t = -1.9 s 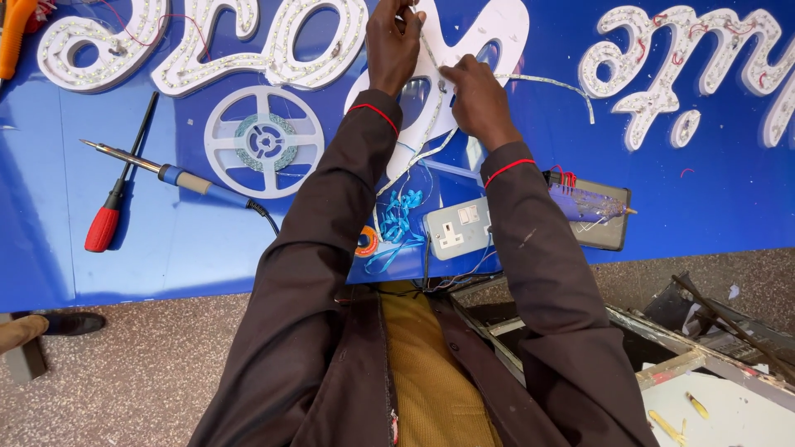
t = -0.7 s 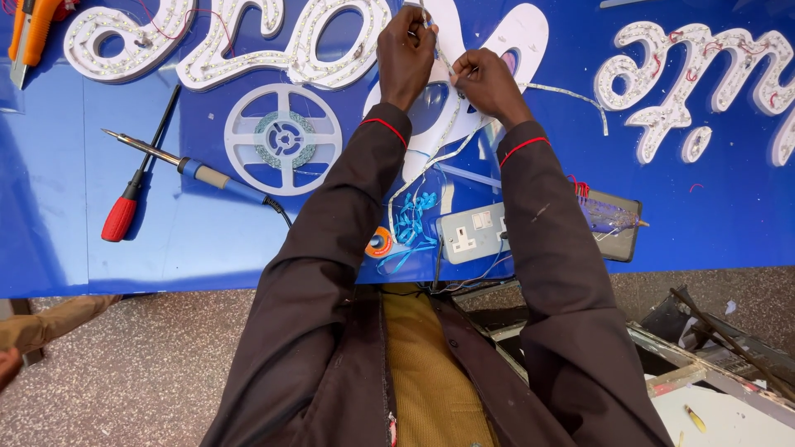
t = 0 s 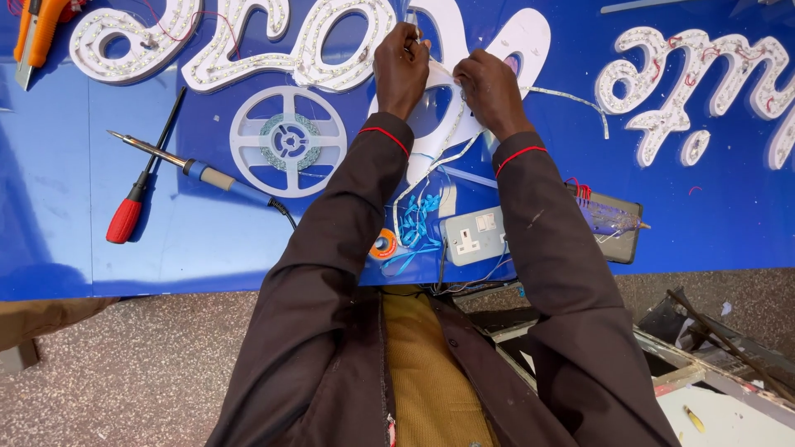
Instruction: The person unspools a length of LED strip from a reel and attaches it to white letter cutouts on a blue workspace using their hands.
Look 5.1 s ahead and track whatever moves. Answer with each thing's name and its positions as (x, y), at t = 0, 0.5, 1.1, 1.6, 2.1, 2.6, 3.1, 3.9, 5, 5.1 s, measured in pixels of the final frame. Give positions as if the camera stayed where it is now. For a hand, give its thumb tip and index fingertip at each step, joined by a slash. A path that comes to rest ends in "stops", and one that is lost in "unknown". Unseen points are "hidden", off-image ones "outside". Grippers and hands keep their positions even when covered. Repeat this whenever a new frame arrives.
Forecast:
length of white LED strip: (457, 89) (460, 88) (464, 100) (465, 107) (460, 117) (450, 103) (438, 120) (433, 160) (429, 168) (430, 167)
left hand: (426, 41)/(421, 43) (426, 43)/(420, 46) (414, 68)/(417, 67) (416, 73)/(420, 76) (418, 73)/(418, 74) (393, 86)/(399, 89) (389, 98)/(395, 100) (393, 95)/(393, 104) (380, 108)/(388, 106) (378, 108)/(384, 109)
right hand: (460, 73)/(455, 77) (466, 94)/(453, 81) (472, 95)/(449, 73) (467, 92)/(449, 64) (473, 101)/(446, 70) (461, 97)/(433, 74) (444, 106)/(420, 78) (445, 123)/(404, 93) (428, 120)/(393, 106) (424, 121)/(394, 105)

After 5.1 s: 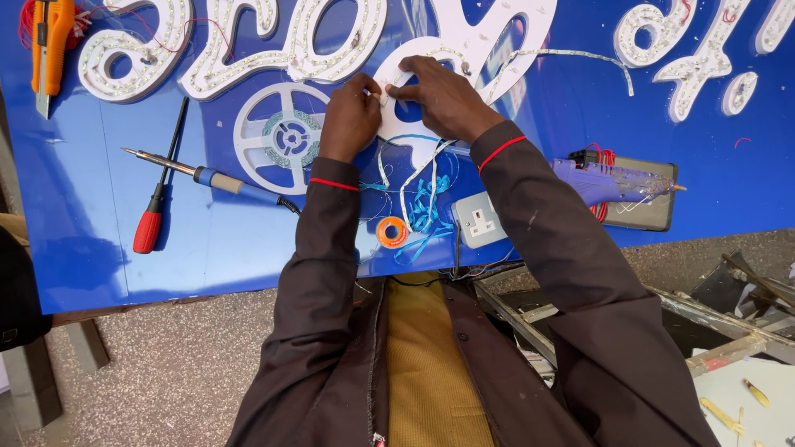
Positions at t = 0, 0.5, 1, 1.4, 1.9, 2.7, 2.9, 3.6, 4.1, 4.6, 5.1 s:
length of white LED strip: (435, 151) (435, 153) (434, 157) (433, 157) (437, 147) (445, 149) (446, 156) (494, 157) (538, 158) (483, 168) (464, 172)
left hand: (374, 96)/(381, 96) (379, 107)/(385, 99) (379, 99)/(383, 102) (384, 113)/(385, 109) (385, 125)/(387, 107) (399, 173)/(415, 173) (400, 165)/(413, 169) (430, 166)/(413, 157) (462, 162)/(474, 157) (447, 129)/(430, 140) (436, 134)/(430, 139)
right hand: (425, 104)/(392, 91) (427, 104)/(394, 90) (422, 105)/(395, 90) (422, 107)/(394, 92) (439, 86)/(424, 77) (472, 142)/(465, 139) (471, 146)/(465, 147) unknown

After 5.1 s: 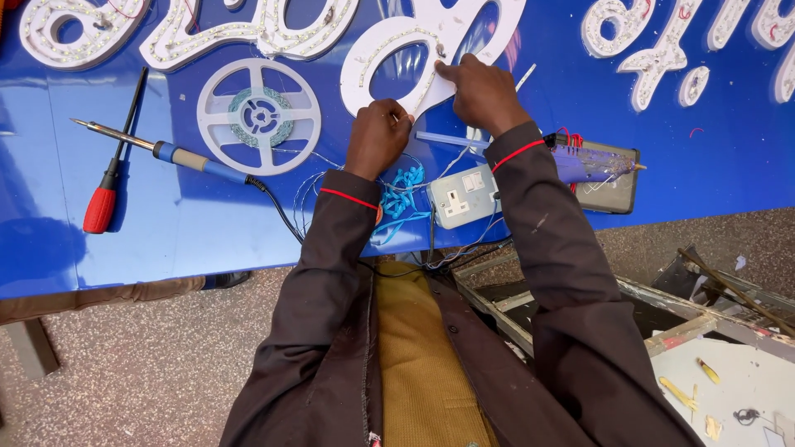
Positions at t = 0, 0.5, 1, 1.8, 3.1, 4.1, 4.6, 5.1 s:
length of white LED strip: (441, 155) (416, 143) (401, 131) (379, 135) (361, 131) (353, 112) stops
left hand: (413, 115)/(407, 121) (392, 115)/(387, 121) (384, 113)/(382, 115) (370, 116)/(370, 121) (358, 101)/(362, 100) (350, 79)/(358, 75) (351, 83)/(355, 87) (349, 87)/(355, 89)
right hand: (458, 84)/(439, 61) (457, 103)/(435, 72) (450, 113)/(430, 81) (430, 134)/(409, 103) (420, 132)/(388, 108) (405, 128)/(370, 98) (406, 134)/(368, 101) (400, 129)/(371, 104)

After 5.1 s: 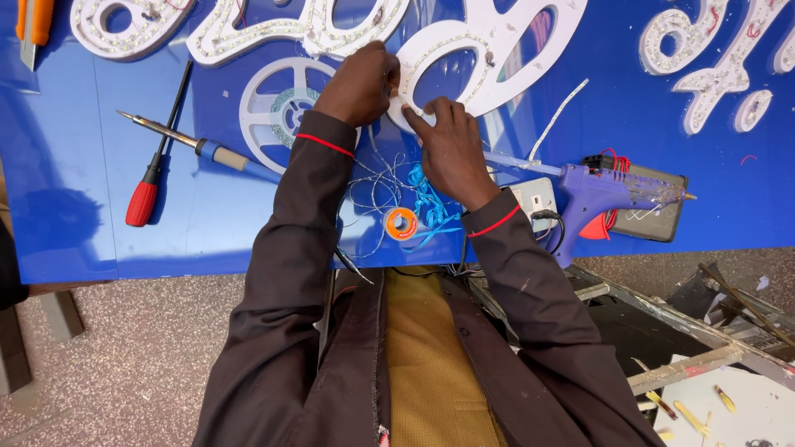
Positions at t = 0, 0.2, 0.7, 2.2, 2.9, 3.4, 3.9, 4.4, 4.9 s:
white cursive letter R cutout: (491, 48) (491, 50) (488, 50) (488, 54) (482, 57) stops
length of white LED strip: (385, 112) (385, 110) (387, 109) (495, 87) (434, 25) (458, 53) (468, 54) (476, 49) (476, 49)
left hand: (384, 89)/(390, 92) (386, 93)/(392, 94) (385, 87)/(389, 91) (390, 85)/(384, 64) (383, 87)/(392, 87) (391, 91)/(385, 82) (386, 91)/(384, 91) (395, 93)/(384, 98) (391, 85)/(384, 69)
right hand: (434, 138)/(407, 110) (436, 134)/(417, 108) (442, 144)/(410, 109) (608, 73)/(584, 57) unknown

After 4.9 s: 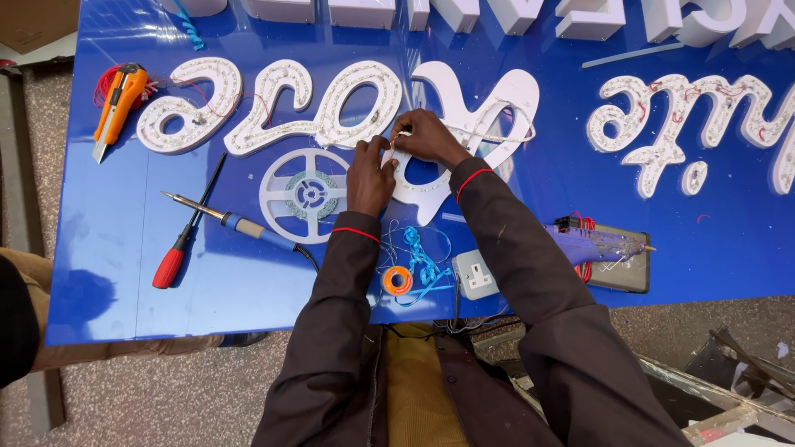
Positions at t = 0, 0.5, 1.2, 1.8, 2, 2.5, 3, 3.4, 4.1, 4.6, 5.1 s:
length of white LED strip: (460, 132) (459, 132) (473, 133) (465, 130) (465, 128) (454, 121) (455, 117) (453, 125) (455, 122) (460, 128) (476, 129)
left hand: (392, 160)/(386, 148) (391, 170)/(393, 166) (396, 144)/(393, 138) (390, 146)/(394, 147) (388, 156)/(392, 151) (429, 163)/(416, 132) (418, 165)/(408, 130) (426, 168)/(420, 137) (432, 160)/(433, 133) (439, 155)/(436, 128) (433, 150)/(440, 126)
right hand: (393, 142)/(390, 141) (399, 143)/(392, 138) (405, 134)/(402, 132) (414, 128)/(416, 130) (415, 130)/(425, 130) (428, 119)/(441, 122) (426, 105)/(443, 113) (433, 119)/(442, 126) (448, 119)/(460, 126) (452, 128)/(461, 135) (474, 126)/(481, 127)

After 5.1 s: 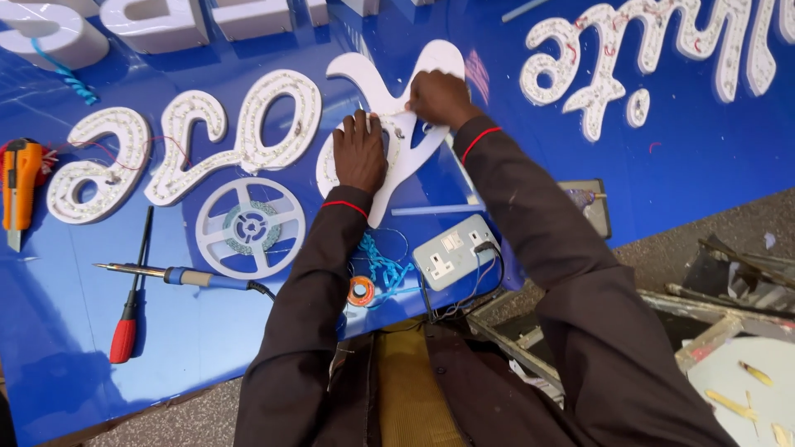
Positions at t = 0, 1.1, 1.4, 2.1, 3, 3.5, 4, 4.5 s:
length of white LED strip: (410, 109) (411, 115) (405, 114) (398, 114) (382, 109) (381, 98) (369, 98) (357, 82)
left hand: (371, 142)/(372, 116) (372, 115)/(373, 115) (377, 118)/(377, 116) (371, 118)/(378, 114) (374, 123)/(376, 123) (372, 132)/(382, 122) (371, 143)/(379, 117) (358, 89)/(358, 79)
right hand: (407, 106)/(415, 106) (406, 118)/(404, 106) (408, 110)/(409, 109) (399, 120)/(399, 115) (377, 106)/(378, 106) (379, 94)/(378, 87) (363, 91)/(368, 88) (363, 76)/(364, 81)

